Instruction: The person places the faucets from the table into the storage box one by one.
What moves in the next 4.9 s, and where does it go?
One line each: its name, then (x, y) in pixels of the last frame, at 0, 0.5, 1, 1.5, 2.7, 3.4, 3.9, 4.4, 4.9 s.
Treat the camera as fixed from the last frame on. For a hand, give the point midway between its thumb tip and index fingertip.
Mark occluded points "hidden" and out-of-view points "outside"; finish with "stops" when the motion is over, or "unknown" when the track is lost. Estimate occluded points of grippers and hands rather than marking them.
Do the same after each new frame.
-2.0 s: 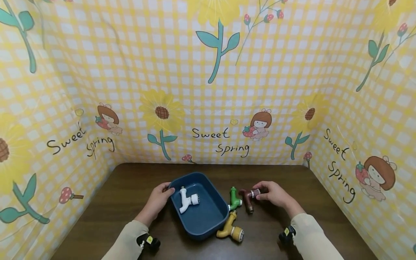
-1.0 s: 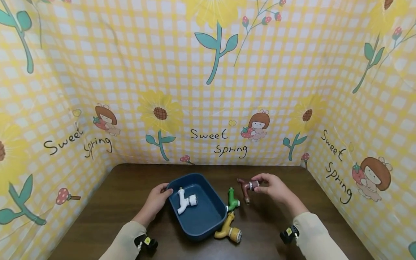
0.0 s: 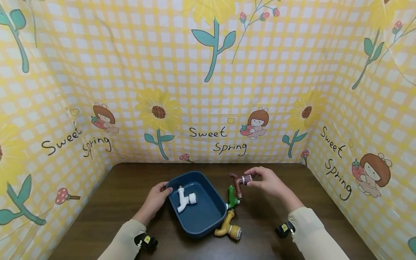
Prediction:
brown faucet: (239, 182) (235, 181) (230, 179) (225, 178) (213, 177) (207, 179) (206, 181) (204, 183) (200, 186)
right hand: (238, 178) (234, 177) (230, 176) (225, 175) (212, 172) (207, 175) (205, 175) (203, 178) (199, 179)

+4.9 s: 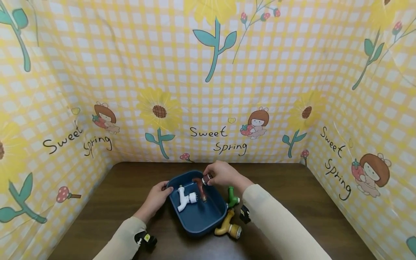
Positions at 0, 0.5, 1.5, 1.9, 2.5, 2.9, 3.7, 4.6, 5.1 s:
brown faucet: (200, 185) (198, 187) (197, 189) (197, 189) (197, 191) (195, 200) (191, 208) (191, 212) (190, 213)
right hand: (199, 179) (196, 181) (195, 183) (196, 184) (197, 186) (194, 193) (190, 201) (190, 205) (189, 206)

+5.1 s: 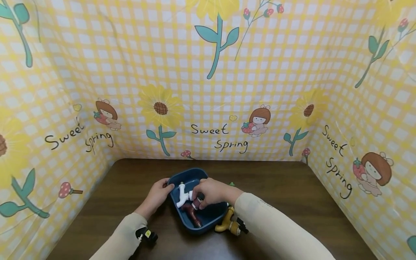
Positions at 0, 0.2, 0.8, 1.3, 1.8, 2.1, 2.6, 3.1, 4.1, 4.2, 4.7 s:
right hand: (190, 203) (188, 205) (188, 195) (194, 187) (204, 182) (209, 180) (218, 179) (228, 180) (232, 184) stops

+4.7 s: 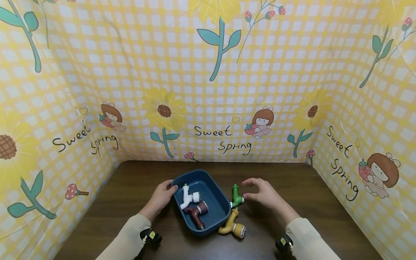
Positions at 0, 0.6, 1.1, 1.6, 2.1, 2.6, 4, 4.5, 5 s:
green faucet: (237, 197) (237, 197) (237, 197) (237, 197) (236, 197) (236, 197) (237, 196) (239, 193) (242, 190)
right hand: (236, 189) (235, 191) (234, 193) (233, 196) (232, 196) (231, 197) (232, 196) (234, 193) (237, 190)

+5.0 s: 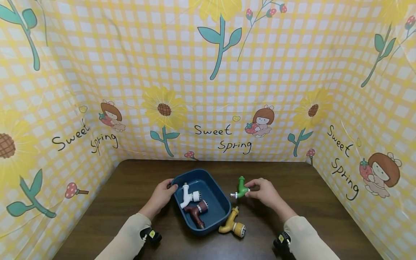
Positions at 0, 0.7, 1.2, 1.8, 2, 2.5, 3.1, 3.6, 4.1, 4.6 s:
green faucet: (242, 189) (243, 187) (243, 185) (242, 182) (240, 181) (238, 179) (234, 176) (230, 175) (226, 174) (222, 173)
right hand: (237, 189) (240, 187) (239, 184) (237, 182) (237, 181) (234, 179) (230, 176) (226, 175) (222, 174) (218, 172)

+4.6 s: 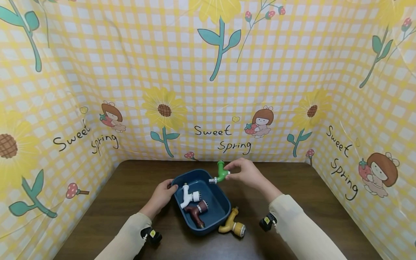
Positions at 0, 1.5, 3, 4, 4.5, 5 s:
green faucet: (222, 173) (210, 173) (202, 176) (198, 179) (197, 180) (194, 181)
right hand: (217, 172) (206, 172) (198, 175) (194, 178) (192, 179) (189, 180)

